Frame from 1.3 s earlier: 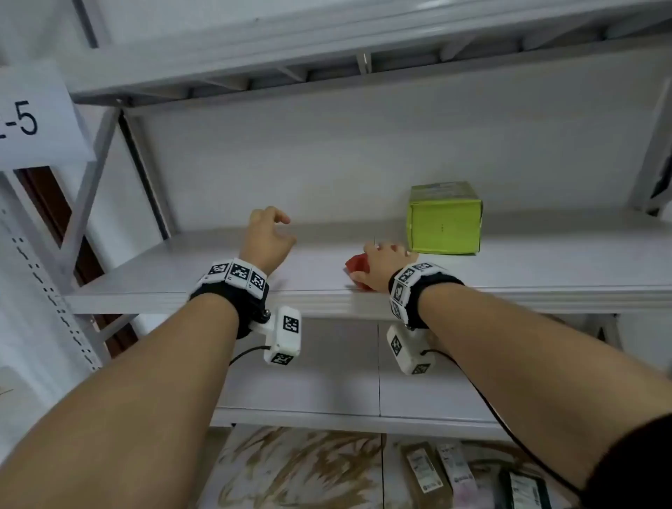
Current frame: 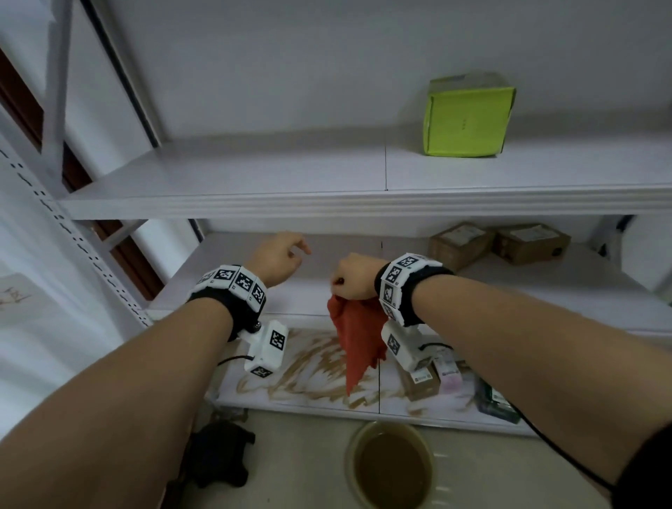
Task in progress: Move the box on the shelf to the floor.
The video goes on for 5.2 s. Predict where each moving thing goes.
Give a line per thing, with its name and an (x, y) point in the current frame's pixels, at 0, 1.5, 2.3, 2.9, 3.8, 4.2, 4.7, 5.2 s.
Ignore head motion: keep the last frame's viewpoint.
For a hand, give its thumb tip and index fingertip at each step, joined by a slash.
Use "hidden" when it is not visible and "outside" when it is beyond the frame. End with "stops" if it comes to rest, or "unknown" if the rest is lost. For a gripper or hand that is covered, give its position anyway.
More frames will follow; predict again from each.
red rag: (358, 336) (339, 411) (305, 427) (343, 426) (434, 400) (435, 396) (428, 396) (401, 395)
brown cardboard box with white label: (420, 381) (420, 381) (420, 381) (420, 381) (420, 381) (420, 381) (419, 365) (384, 367)
left hand: (298, 257)/(308, 253) (326, 397)/(325, 393) (290, 411)/(290, 413) (323, 411)/(328, 405) (395, 380)/(398, 375) (412, 381)/(409, 386) (415, 371)/(404, 360) (379, 366)/(366, 359)
right hand: (333, 286)/(338, 292) (332, 412)/(333, 396) (319, 416)/(322, 416) (339, 417)/(335, 404) (431, 390)/(428, 383) (433, 390)/(430, 382) (428, 392)/(422, 382) (397, 392)/(393, 383)

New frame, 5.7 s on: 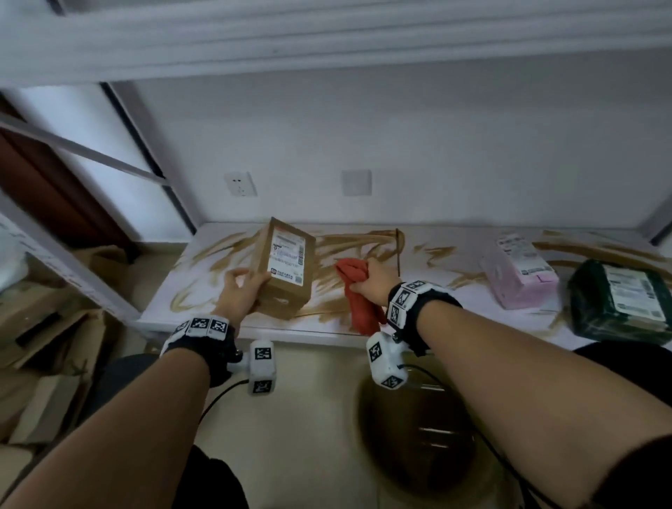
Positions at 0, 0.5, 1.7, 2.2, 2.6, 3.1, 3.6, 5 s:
red rag: (359, 298) (254, 323) (227, 343) (288, 329) (415, 304) (525, 284) (538, 284) (368, 290)
brown cardboard box with white label: (284, 267) (133, 341) (93, 376) (110, 389) stops
pink box: (518, 271) (518, 271) (518, 271) (518, 271) (518, 271) (518, 271) (495, 270) (303, 273)
left hand: (270, 274)/(253, 273) (126, 342)/(123, 362) (96, 390)/(79, 398) (166, 325)/(158, 308) (327, 261)/(327, 243) (448, 253)/(448, 236) (501, 269)/(487, 254) (301, 299)/(284, 264)
right hand: (350, 288)/(356, 271) (238, 313)/(260, 295) (210, 335)/(225, 318) (274, 317)/(287, 301) (409, 288)/(411, 276) (528, 268)/(523, 260) (544, 266)/(538, 271) (365, 274)/(358, 256)

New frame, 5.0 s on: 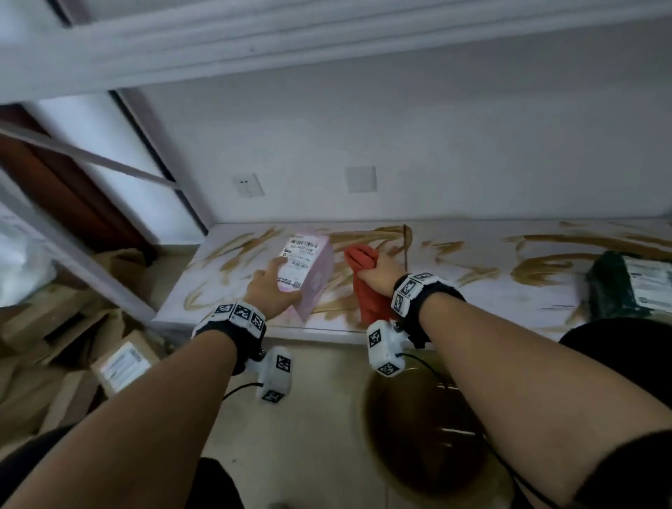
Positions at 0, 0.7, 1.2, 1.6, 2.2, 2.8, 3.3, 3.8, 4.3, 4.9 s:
red rag: (368, 287) (234, 332) (231, 338) (228, 342) (304, 316) (471, 264) (549, 272) (515, 264) (401, 254) (166, 272)
pink box: (304, 271) (106, 357) (107, 367) (105, 367) (113, 383) stops
dark green box with white label: (635, 288) (635, 288) (635, 288) (635, 288) (635, 288) (635, 288) (637, 293) (601, 295) (455, 257) (256, 244)
left hand: (302, 297)/(286, 262) (78, 371)/(98, 372) (119, 394)/(103, 404) (74, 384)/(58, 381) (296, 315)/(295, 290) (466, 259)/(466, 254) (549, 260)/(543, 254) (515, 256)/(511, 248) (396, 247)/(393, 240) (149, 263)/(147, 259)
right hand: (364, 270)/(357, 253) (218, 323)/(230, 308) (216, 329)/(233, 315) (213, 332)/(227, 318) (295, 307)/(297, 293) (533, 274)/(543, 259) (620, 291)/outside (589, 295)/(656, 284) (443, 272)/(493, 247) (231, 277)/(271, 228)

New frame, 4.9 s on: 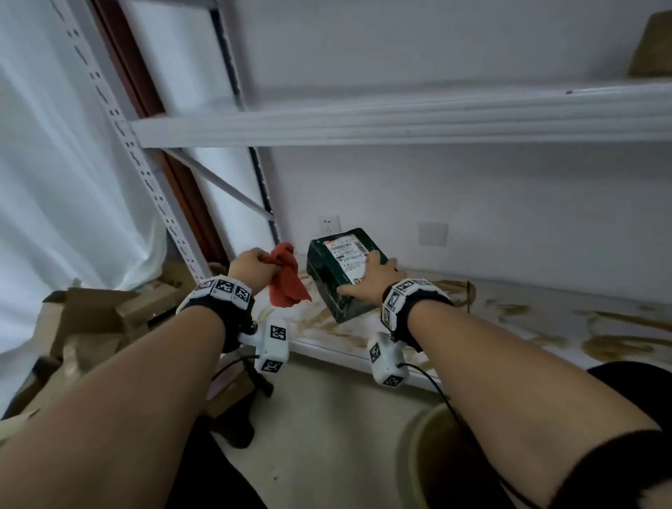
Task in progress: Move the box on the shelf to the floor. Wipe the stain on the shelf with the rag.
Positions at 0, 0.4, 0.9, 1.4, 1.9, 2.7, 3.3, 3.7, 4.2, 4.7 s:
red rag: (286, 278) (188, 295) (106, 321) (94, 326) (93, 289) (279, 265) (343, 285) (347, 313) (338, 311) (344, 317)
dark green box with white label: (348, 271) (271, 287) (204, 316) (180, 328) stops
left hand: (277, 269)/(274, 266) (177, 294)/(175, 300) (92, 326)/(85, 331) (83, 333)/(76, 334) (83, 300)/(73, 288) (255, 251)/(273, 239) (315, 268)/(325, 265) (320, 304)/(324, 292) (318, 305)/(324, 304) (336, 302)/(340, 299)
right hand: (335, 291)/(368, 259) (254, 307)/(283, 272) (183, 329)/(213, 292) (158, 343)/(184, 302) (178, 303)/(198, 287) (298, 258)/(301, 262) (370, 264)/(369, 268) (346, 282)/(348, 285) (357, 288)/(356, 291) (340, 310)/(346, 306)

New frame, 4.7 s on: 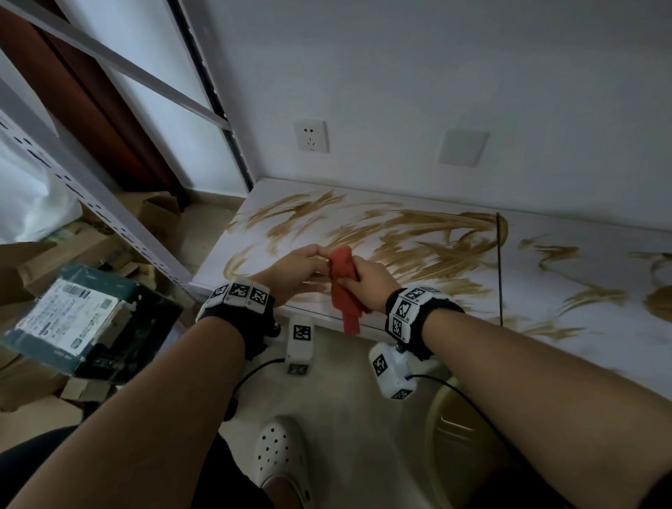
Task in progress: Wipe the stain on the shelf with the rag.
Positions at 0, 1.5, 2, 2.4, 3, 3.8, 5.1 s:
red rag: (344, 287) (332, 292) (276, 283) (341, 284) (332, 272) (319, 281) (313, 260)
left hand: (332, 267)/(337, 262) (336, 299)/(344, 294) (280, 289)/(283, 285) (343, 290)/(347, 284) (338, 279)/(342, 272) (265, 299)/(273, 295) (266, 291)/(264, 298)
right hand: (337, 277)/(344, 267) (361, 291)/(350, 294) (357, 293)/(350, 296) (371, 290)/(367, 296) (362, 288)/(361, 290) (315, 302)/(312, 279) (327, 278)/(298, 266)

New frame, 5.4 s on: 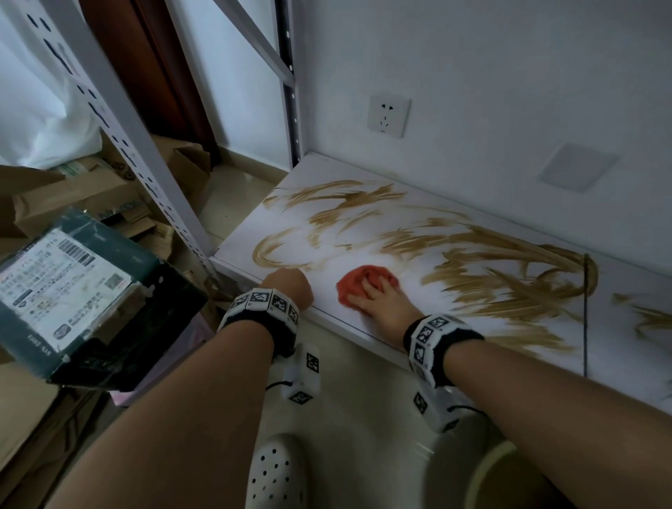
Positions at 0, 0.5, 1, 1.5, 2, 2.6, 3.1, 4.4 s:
red rag: (364, 285) (388, 262) (337, 280) (391, 279) (359, 272) (372, 278) (293, 269) (329, 261)
left hand: (303, 291)/(298, 297) (303, 290)/(302, 294) (302, 287)/(300, 292) (306, 290)/(300, 293) (301, 288)/(299, 289) (380, 287)/(381, 273) (304, 269)/(293, 255) (334, 275)/(349, 251)
right hand: (368, 310)/(341, 293) (398, 291)/(364, 263) (340, 296)/(312, 291) (401, 303)/(369, 281) (364, 290)/(336, 278) (387, 299)/(386, 270) (393, 318)/(371, 293) (392, 321)/(372, 304)

